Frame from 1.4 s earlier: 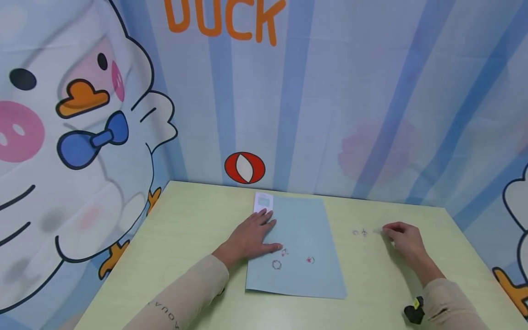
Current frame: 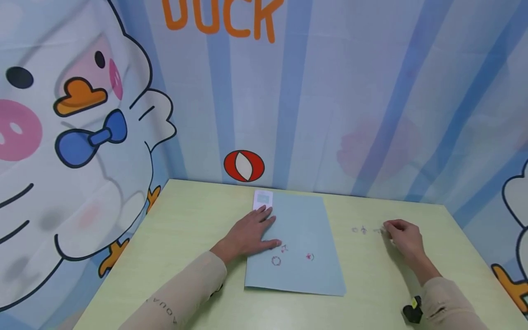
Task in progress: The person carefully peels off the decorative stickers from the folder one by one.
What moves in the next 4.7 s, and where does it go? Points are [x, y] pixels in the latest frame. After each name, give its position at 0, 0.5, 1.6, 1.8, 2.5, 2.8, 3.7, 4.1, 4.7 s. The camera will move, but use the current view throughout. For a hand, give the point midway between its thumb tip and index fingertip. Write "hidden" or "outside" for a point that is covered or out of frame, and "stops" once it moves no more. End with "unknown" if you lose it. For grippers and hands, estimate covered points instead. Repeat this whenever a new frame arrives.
right hand: [374, 219] [354, 214] [309, 242] [307, 246] stops

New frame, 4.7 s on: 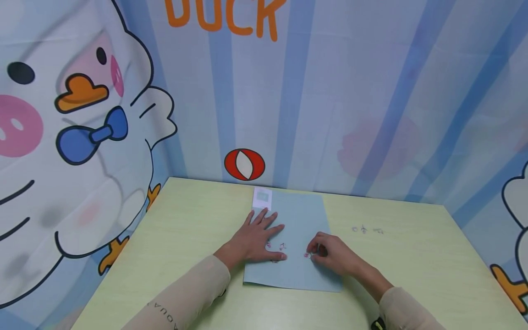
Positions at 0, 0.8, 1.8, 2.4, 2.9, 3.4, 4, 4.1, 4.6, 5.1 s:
small round red-motif sticker: [308, 255] [308, 252] [325, 237] [364, 219] [389, 225] [392, 231] stops
right hand: [306, 247] [306, 246] [322, 231] [359, 213] [381, 220] [385, 225] stops

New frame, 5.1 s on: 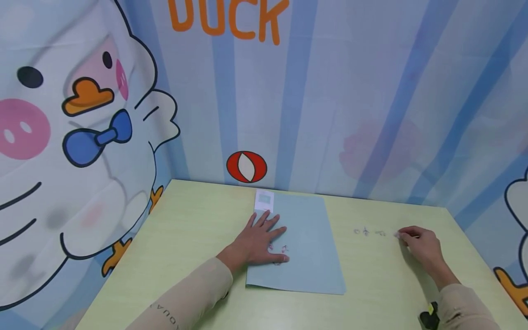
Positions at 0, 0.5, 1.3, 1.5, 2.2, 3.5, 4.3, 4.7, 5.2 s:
right hand: [388, 227] [389, 226] [382, 222] [371, 220] [322, 216] [286, 241] stops

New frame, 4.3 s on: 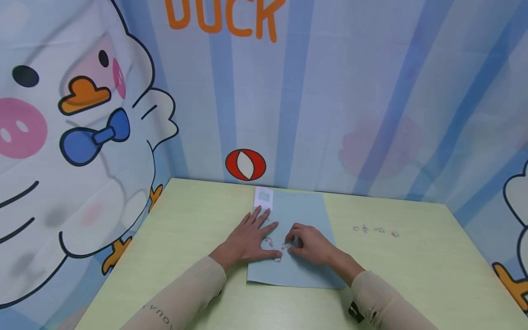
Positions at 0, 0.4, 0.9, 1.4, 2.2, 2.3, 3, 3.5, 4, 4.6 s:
small pink-dotted sticker: [285, 246] [285, 247] [285, 247] [285, 247] [285, 248] [285, 248] [286, 246] [294, 245] [312, 238] [340, 224]
right hand: [284, 239] [284, 239] [285, 239] [284, 239] [283, 240] [284, 240] [286, 238] [293, 237] [309, 231] [338, 217]

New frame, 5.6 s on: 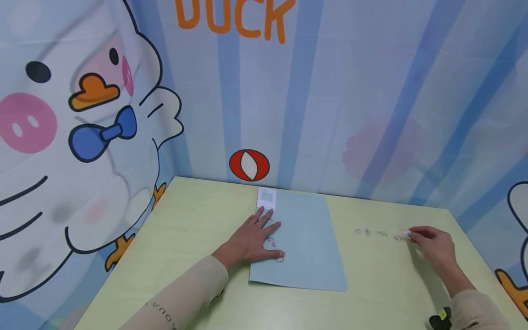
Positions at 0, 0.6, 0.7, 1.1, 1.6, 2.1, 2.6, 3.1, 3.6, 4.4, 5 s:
right hand: [398, 226] [403, 230] [403, 230] [405, 230] [405, 225] [376, 216] [331, 216] [299, 222] [275, 233] [271, 237] [271, 236]

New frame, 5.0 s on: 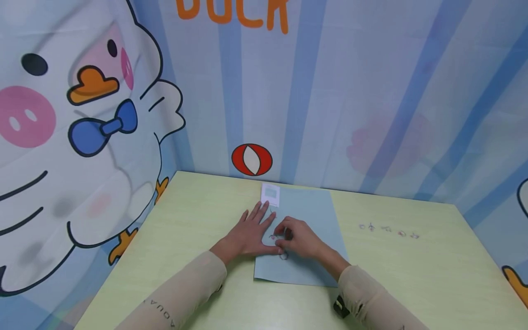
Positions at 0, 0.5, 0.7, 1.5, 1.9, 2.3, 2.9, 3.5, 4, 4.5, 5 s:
small pink and gray sticker: [275, 238] [275, 237] [275, 238] [277, 239] [278, 239] [283, 231] [299, 224] [306, 222] [327, 216] [358, 215] [365, 232]
right hand: [274, 232] [275, 230] [275, 229] [277, 229] [279, 229] [282, 223] [298, 216] [305, 216] [325, 211] [352, 210] [359, 225]

